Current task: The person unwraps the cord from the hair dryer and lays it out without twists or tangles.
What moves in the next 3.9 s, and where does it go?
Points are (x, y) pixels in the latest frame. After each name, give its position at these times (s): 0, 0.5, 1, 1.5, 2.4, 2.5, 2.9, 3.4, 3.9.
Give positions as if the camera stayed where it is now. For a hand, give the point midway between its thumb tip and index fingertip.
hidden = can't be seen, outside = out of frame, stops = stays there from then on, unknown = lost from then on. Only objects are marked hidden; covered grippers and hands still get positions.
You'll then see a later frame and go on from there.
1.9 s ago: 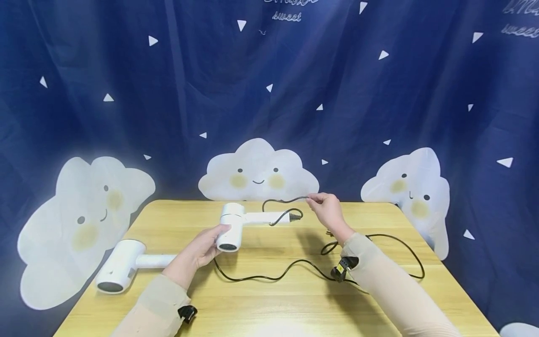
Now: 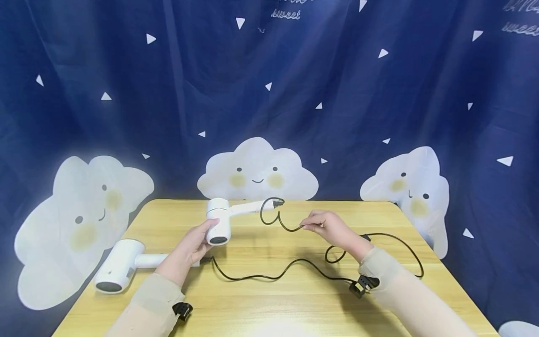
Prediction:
white hair dryer: (225, 214) (224, 217) (225, 221) (225, 221) (211, 219) (208, 218) (198, 216) (187, 214) (177, 217)
black power cord with plug: (303, 226) (312, 210) (317, 195) (323, 187) (339, 190) (340, 191) (341, 198) (342, 204) (339, 213)
left hand: (216, 223) (215, 226) (215, 228) (216, 229) (201, 227) (198, 226) (187, 222) (176, 219) (168, 220)
right hand: (301, 229) (310, 212) (316, 197) (323, 188) (341, 191) (342, 192) (343, 199) (345, 206) (342, 215)

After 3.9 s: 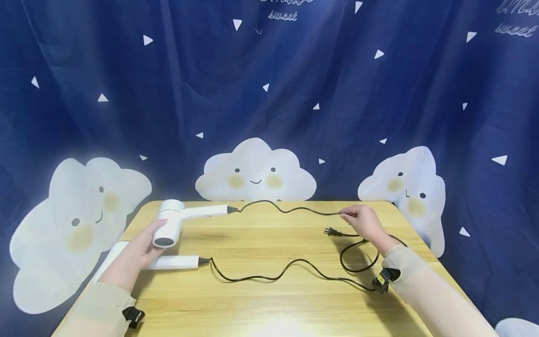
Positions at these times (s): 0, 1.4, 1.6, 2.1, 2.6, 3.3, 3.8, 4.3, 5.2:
black power cord with plug: (337, 213) (324, 231) (322, 232) (323, 239) stops
left hand: (166, 222) (163, 224) (161, 225) (161, 228) (160, 229) (157, 229) stops
right hand: (340, 215) (331, 231) (330, 233) (327, 241) (325, 245) (329, 248) (331, 249) (335, 245) (347, 240)

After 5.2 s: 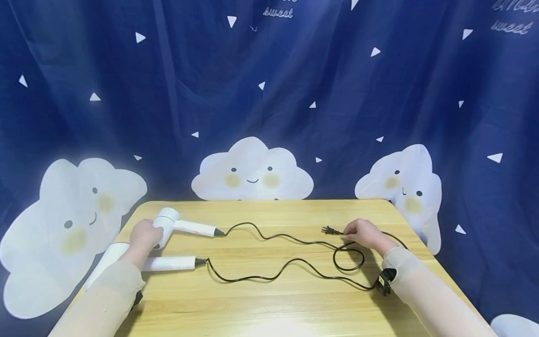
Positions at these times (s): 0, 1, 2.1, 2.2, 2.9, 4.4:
black power cord with plug: (320, 242) (321, 242) (316, 231) (318, 226) (318, 238) (320, 247)
right hand: (344, 238) (355, 253) (365, 227) (366, 220) (363, 227) (370, 255)

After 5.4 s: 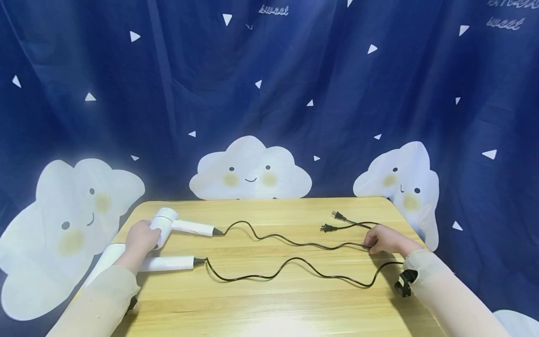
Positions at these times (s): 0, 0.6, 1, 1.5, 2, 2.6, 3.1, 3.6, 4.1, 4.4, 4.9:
right hand: (370, 252) (368, 243) (366, 231) (362, 226) (361, 228) (362, 226) (358, 228) (352, 230) (350, 235) (354, 231) (354, 233)

